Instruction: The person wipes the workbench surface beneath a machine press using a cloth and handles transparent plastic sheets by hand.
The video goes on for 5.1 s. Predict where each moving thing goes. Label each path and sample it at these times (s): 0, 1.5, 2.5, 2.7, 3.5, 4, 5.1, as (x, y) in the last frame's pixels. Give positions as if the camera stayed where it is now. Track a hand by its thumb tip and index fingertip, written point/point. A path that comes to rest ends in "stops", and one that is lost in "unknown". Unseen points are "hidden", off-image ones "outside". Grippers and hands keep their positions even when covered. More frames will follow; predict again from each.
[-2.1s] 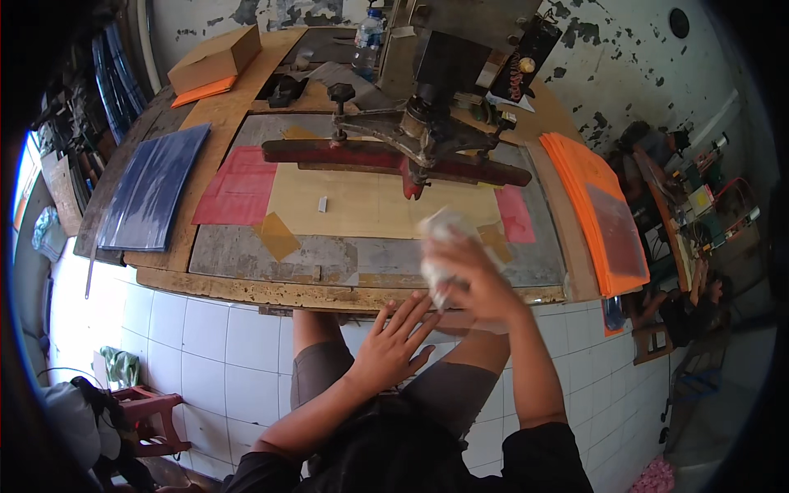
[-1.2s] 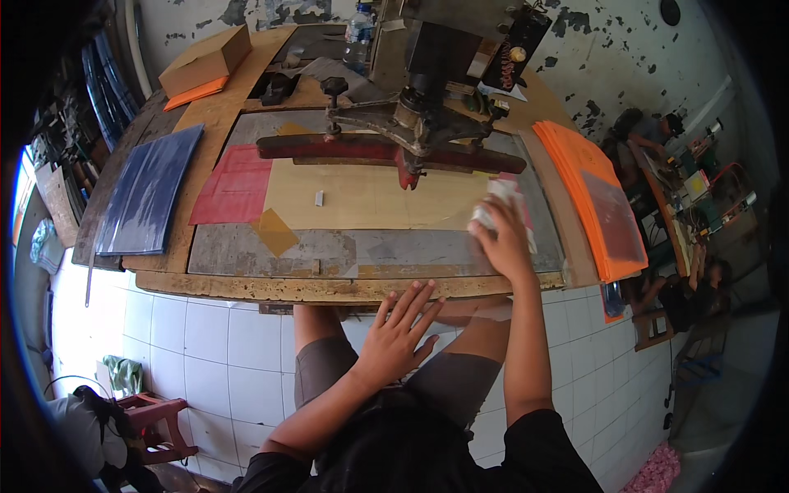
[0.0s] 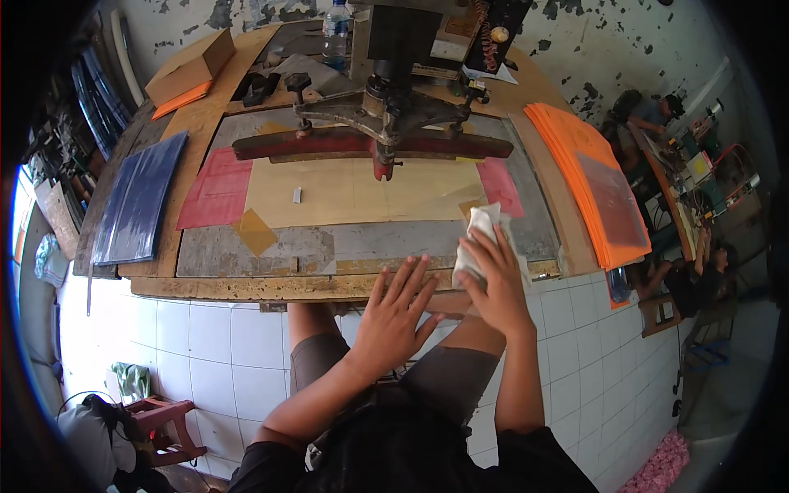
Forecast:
white wiping cloth: (478, 240) (470, 252) (522, 229) (482, 243) (559, 228) (587, 227) (587, 227)
transparent plastic sheet: (454, 256) (429, 252) (439, 250) (433, 245) (432, 243) (422, 251) (423, 107)
left hand: (436, 315)/(432, 276) (405, 285)/(395, 246) (408, 290)/(404, 249) (404, 290)/(402, 250) (411, 298)/(404, 253) (405, 301)/(403, 289) (310, 69)/(314, 22)
right hand: (454, 276)/(460, 243) (453, 300)/(457, 273) (493, 256)/(502, 234) (454, 291)/(461, 263) (535, 238)/(536, 222) (439, 323)/(436, 288) (514, 121)/(524, 87)

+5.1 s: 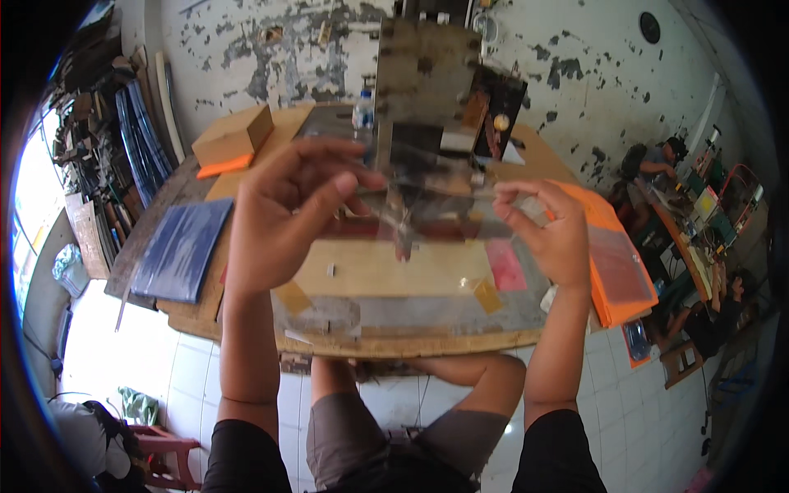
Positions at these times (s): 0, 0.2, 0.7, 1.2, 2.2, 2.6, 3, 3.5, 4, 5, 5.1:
transparent plastic sheet: (425, 210) (424, 125) (406, 123) (413, 119) (423, 116) (451, 123) (432, 169) (426, 182) stops
left hand: (350, 186)/(350, 147) (315, 91)/(310, 58) (307, 106)/(296, 69) (317, 94)/(294, 60) (317, 86)/(290, 55) (347, 104)/(335, 83) (415, 136)/(416, 114) (418, 145)/(421, 135) (419, 147)/(429, 133) stops
right hand: (497, 211)/(504, 182) (526, 138)/(529, 127) (524, 117)/(547, 92) (533, 112)/(556, 94) (545, 116)/(572, 94) (533, 124)/(561, 93) (436, 155)/(431, 122) (462, 133)/(466, 108) (461, 136)/(465, 120) stops

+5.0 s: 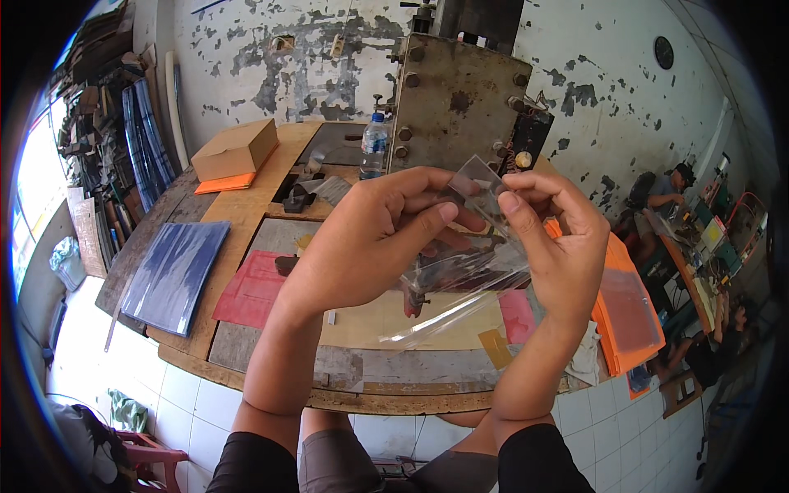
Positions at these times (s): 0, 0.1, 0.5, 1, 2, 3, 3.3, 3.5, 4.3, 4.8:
transparent plastic sheet: (459, 256) (458, 256) (464, 247) (464, 247) (459, 235) (471, 171) (461, 172) (464, 172) (465, 172) (461, 163)
left hand: (453, 208)/(466, 188) (453, 208)/(465, 188) (452, 209)/(449, 205) (451, 206)/(449, 205) (444, 198)/(429, 198) (337, 130)/(313, 147) (343, 132)/(317, 145) (348, 136)/(324, 145) (347, 144)/(344, 155) (342, 135)/(337, 144)
right hand: (500, 196)/(508, 184) (500, 196)/(507, 184) (516, 189)/(523, 176) (518, 187)/(525, 174) (519, 176)/(545, 151) (583, 184)/(602, 155) (576, 175)/(594, 148) (576, 174)/(595, 147) (575, 172)/(594, 148) (568, 188)/(574, 160)

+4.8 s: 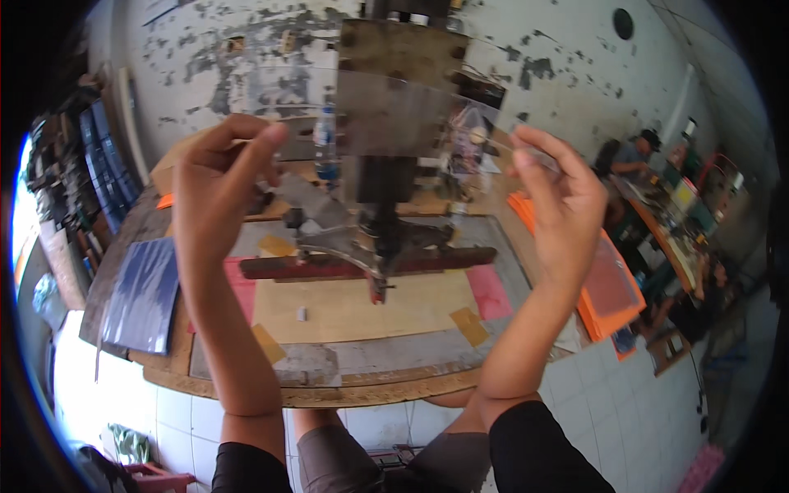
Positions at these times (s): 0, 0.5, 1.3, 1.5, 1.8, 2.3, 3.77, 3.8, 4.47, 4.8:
transparent plastic sheet: (401, 142) (610, 205) (619, 271) (588, 274) (598, 270) (598, 270) hidden hidden hidden hidden
left hand: (280, 130)/(278, 139) (254, 135)/(256, 129) (236, 146)/(240, 139) (244, 137)/(247, 130) (244, 217)/(252, 193) (188, 305)/(186, 301) (150, 328)/(150, 330) (150, 327)/(149, 328) (166, 317)/(160, 326) (168, 321)/(161, 329)
right hand: (517, 155)/(521, 127) (630, 236)/(635, 223) (650, 277)/(657, 273) (624, 284)/(642, 280) (581, 295)/(594, 277) (581, 295)/(584, 289) (471, 337)/(474, 327) stops

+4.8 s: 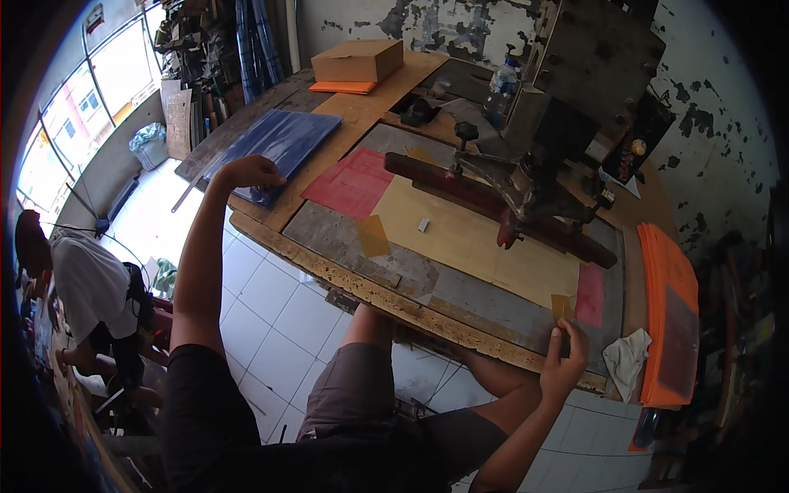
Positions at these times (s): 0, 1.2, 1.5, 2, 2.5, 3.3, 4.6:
transparent plastic sheet: (274, 148) (270, 149) (268, 142) (268, 92) (422, 297) (389, 318) (419, 347)
left hand: (282, 182)/(270, 187) (244, 190)/(246, 186) (236, 159)/(232, 160) (251, 95)/(254, 90) (427, 390)/(428, 381) (266, 231)/(268, 224) (277, 200)/(259, 178)
right hand: (557, 330)/(563, 323) (557, 331)/(564, 322) (556, 329)/(562, 321) (559, 330)/(564, 322) (459, 377)/(446, 355) (529, 384)/(522, 377) (518, 388)/(516, 375)

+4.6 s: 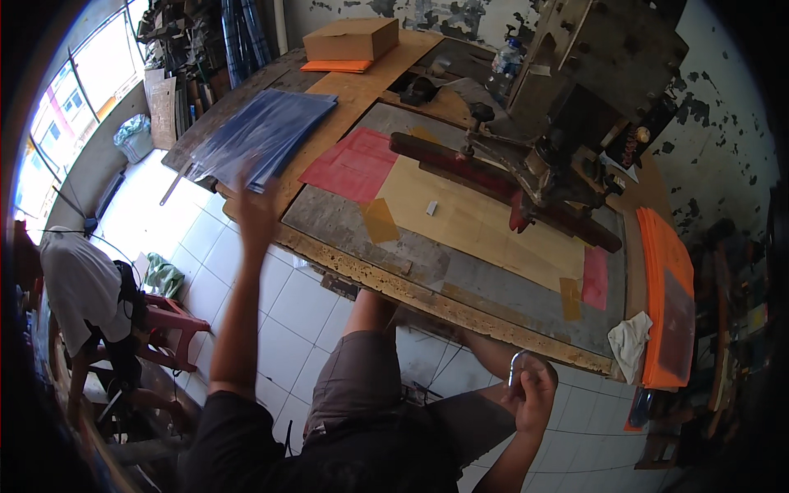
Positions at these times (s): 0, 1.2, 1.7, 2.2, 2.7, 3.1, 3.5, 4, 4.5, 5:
white wiping cloth: (630, 344) (625, 330) (483, 315) (472, 293) (474, 252) (449, 258) (567, 285) (542, 286) (462, 294) (476, 268)
transparent plastic sheet: (425, 333) (467, 349) (476, 340) (481, 332) (486, 318) (483, 312) (497, 314) (495, 314) (493, 318) (488, 319)
left hand: (271, 185)/(252, 163) (428, 332)/(430, 299) (436, 336)/(442, 307) (434, 332)/(444, 308) (438, 335)/(448, 312) (437, 334)/(448, 312) (437, 332)/(448, 311) (436, 332)/(446, 310) (433, 334)/(435, 309) (436, 335)/(441, 313)
right hand: (526, 371)/(523, 358) (618, 328)/(630, 319) (477, 342)/(492, 312) (471, 313)/(478, 274) (455, 263)/(464, 234) (451, 278)/(453, 247) (548, 292)/(558, 275) (520, 299)/(535, 276) (453, 319)/(461, 278) (456, 288)/(467, 253)

